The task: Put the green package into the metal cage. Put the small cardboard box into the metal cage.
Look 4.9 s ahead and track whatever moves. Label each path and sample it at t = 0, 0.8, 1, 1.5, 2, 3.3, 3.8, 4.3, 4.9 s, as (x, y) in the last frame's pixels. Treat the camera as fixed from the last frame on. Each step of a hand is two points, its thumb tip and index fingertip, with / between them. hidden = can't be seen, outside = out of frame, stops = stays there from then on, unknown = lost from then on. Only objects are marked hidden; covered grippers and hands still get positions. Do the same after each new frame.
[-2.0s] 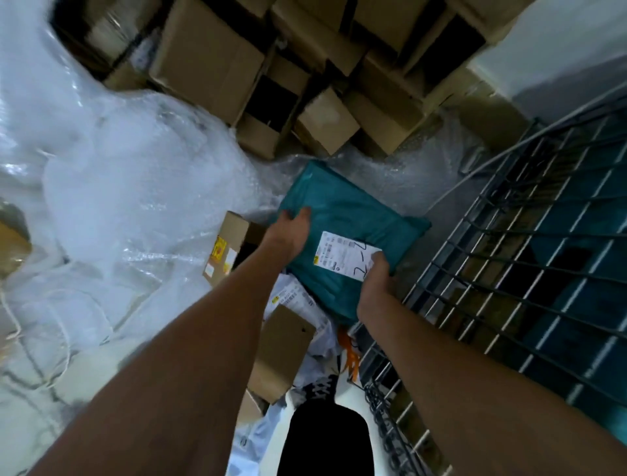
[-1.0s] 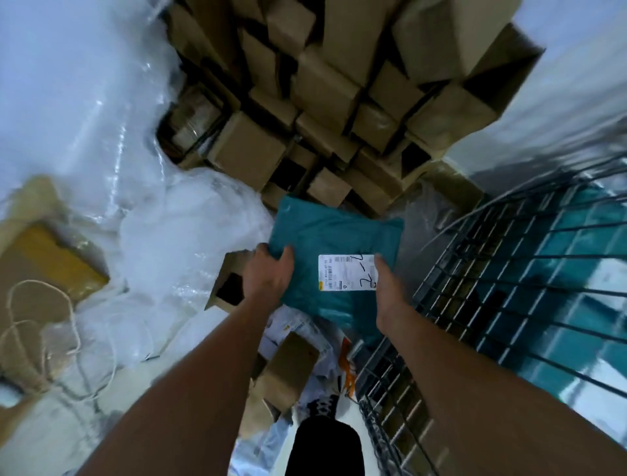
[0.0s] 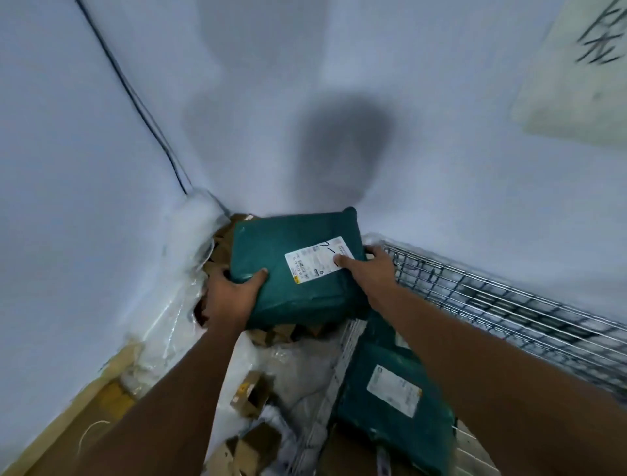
green plastic package: (297, 268) (442, 356) (420, 339) (417, 334) (412, 335) (424, 327) stops
small cardboard box: (257, 447) (257, 447) (257, 447) (257, 447) (257, 447) (257, 447) (257, 447) (260, 457) (223, 398)
left hand: (267, 266)/(236, 267) (435, 337)/(402, 322) (407, 320)/(387, 307) (390, 319)/(377, 302) (404, 359)/(404, 342) (273, 310)/(271, 322) (186, 418)/(192, 428) (231, 453)/(237, 457) (201, 412)/(212, 409)
right hand: (334, 255)/(356, 247) (506, 359)/(519, 357) (474, 347)/(484, 338) (457, 344)/(472, 340) (446, 373)/(464, 354) (307, 308)/(315, 287) (215, 408)/(230, 400) (256, 447)/(273, 450) (203, 406)/(231, 386)

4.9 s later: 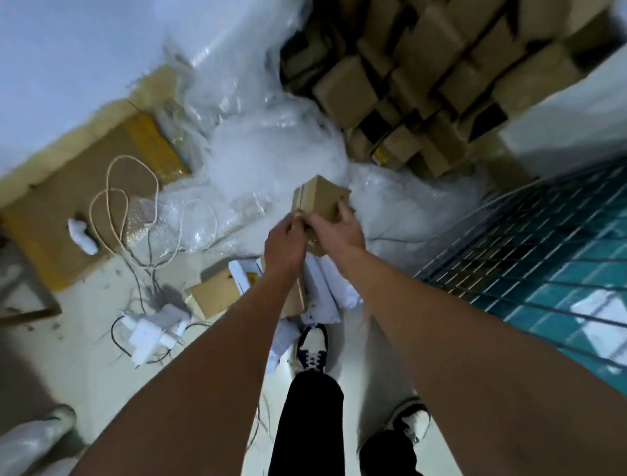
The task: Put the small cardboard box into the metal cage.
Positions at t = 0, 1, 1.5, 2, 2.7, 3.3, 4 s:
small cardboard box: (321, 208) outside (479, 355) (490, 362) (507, 369) stops
long small cardboard box: (292, 297) (292, 297) (292, 297) (292, 297) (285, 284) (279, 273) (295, 125)
left hand: (296, 215)/(306, 216) outside (538, 407)/(500, 392) outside/(589, 345) (275, 251)/(277, 248) (264, 278)/(265, 284) (287, 144)/(281, 145)
right hand: (303, 209)/(338, 198) outside (541, 428)/(536, 373) (585, 397)/(577, 360) (292, 239)/(302, 216) (277, 290)/(292, 259) (296, 139)/(318, 118)

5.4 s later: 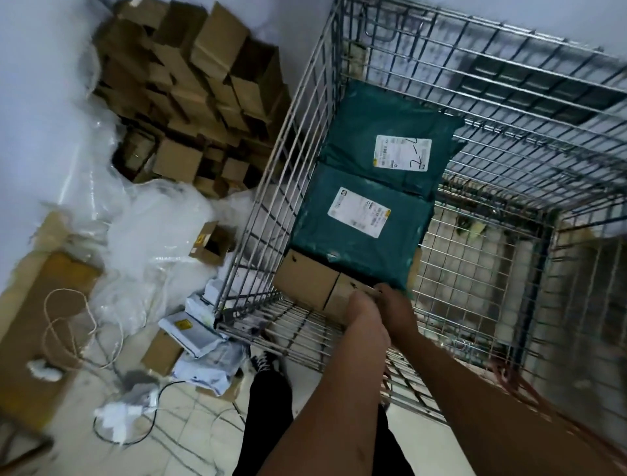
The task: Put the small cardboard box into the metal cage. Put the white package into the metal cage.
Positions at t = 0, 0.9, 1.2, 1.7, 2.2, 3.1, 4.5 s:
pair of white packages: (194, 329) (194, 329) (194, 329) (194, 329) (188, 320) (61, 118) (425, 304)
left hand: (365, 293)/(379, 295) (92, 125)/(119, 118) (54, 283)/(74, 280) (164, 341)/(173, 347) (191, 330)/(186, 333) (79, 121)/(46, 139) (425, 311)/(413, 299)
right hand: (372, 305)/(373, 297) (121, 121)/(144, 95) (74, 233)/(101, 219) (197, 317)/(214, 301) (199, 331)/(215, 324) (99, 98)/(109, 101) (430, 316)/(437, 314)

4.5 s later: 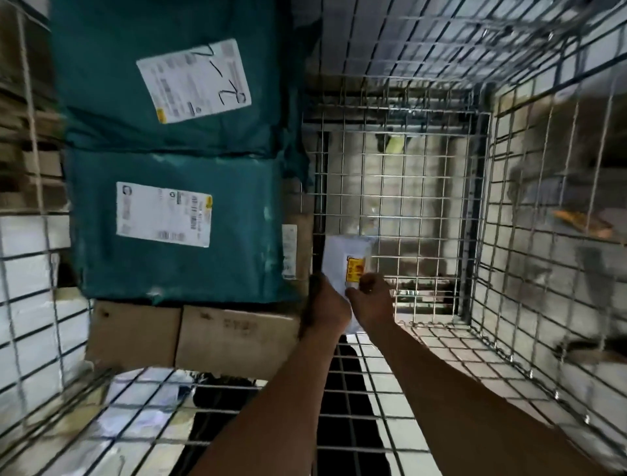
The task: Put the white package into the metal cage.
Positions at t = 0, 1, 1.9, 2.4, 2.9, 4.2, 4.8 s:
pair of white packages: (347, 270) (335, 259) (325, 298) stops
white package with yellow sticker: (115, 339) (115, 339) (115, 339) (115, 339) (120, 346) (86, 369) outside
white package with shipping label: (104, 318) (104, 318) (104, 318) (104, 318) (131, 303) (68, 342) outside
left hand: (339, 291)/(324, 276) (341, 268)/(336, 264) unknown
right hand: (348, 293)/(358, 285) (359, 259)/(348, 274) unknown

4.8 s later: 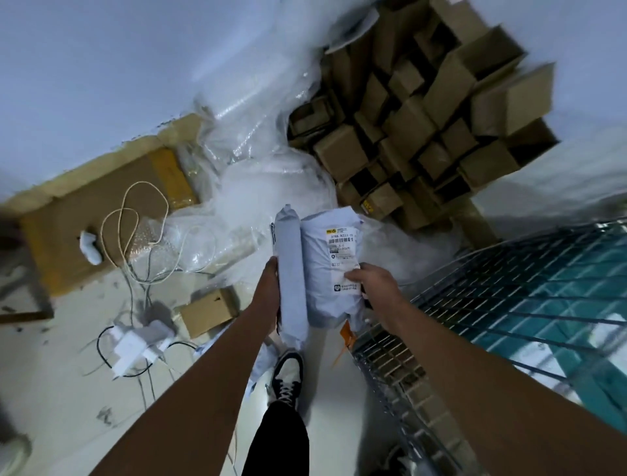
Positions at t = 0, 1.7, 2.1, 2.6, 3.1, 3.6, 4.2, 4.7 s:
white package with yellow sticker: (290, 277) outside outside outside outside outside outside outside
white package with shipping label: (331, 267) outside outside outside outside outside outside outside
left hand: (279, 260)/(292, 273) outside outside outside outside outside outside/(511, 475) outside
right hand: (347, 281)/(340, 274) outside outside outside outside outside outside outside

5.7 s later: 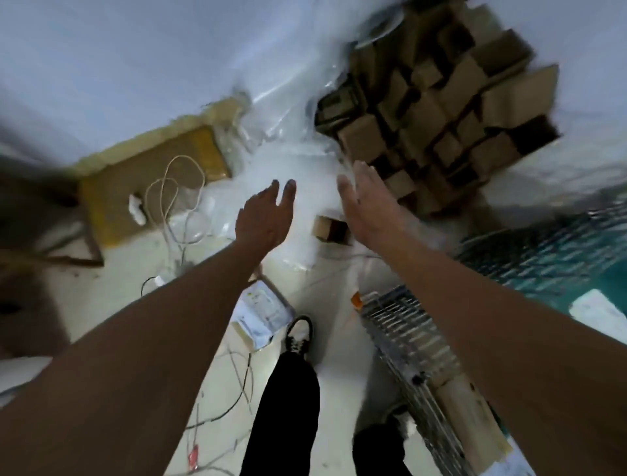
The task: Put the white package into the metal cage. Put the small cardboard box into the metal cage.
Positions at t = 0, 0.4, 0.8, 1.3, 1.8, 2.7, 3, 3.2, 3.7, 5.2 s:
small white package with label: (261, 312) (261, 312) (261, 312) (255, 307) (261, 290) outside outside outside (613, 426) outside
left hand: (289, 183)/(277, 183) (199, 290)/(202, 294) (223, 303)/(228, 311) (236, 303)/(248, 310) (239, 283)/(251, 290) outside outside outside (603, 423)/(592, 408) outside
right hand: (346, 177)/(357, 165) (279, 281)/(289, 269) (254, 300)/(275, 283) (258, 292)/(277, 285) (267, 281)/(276, 292) outside outside outside outside outside

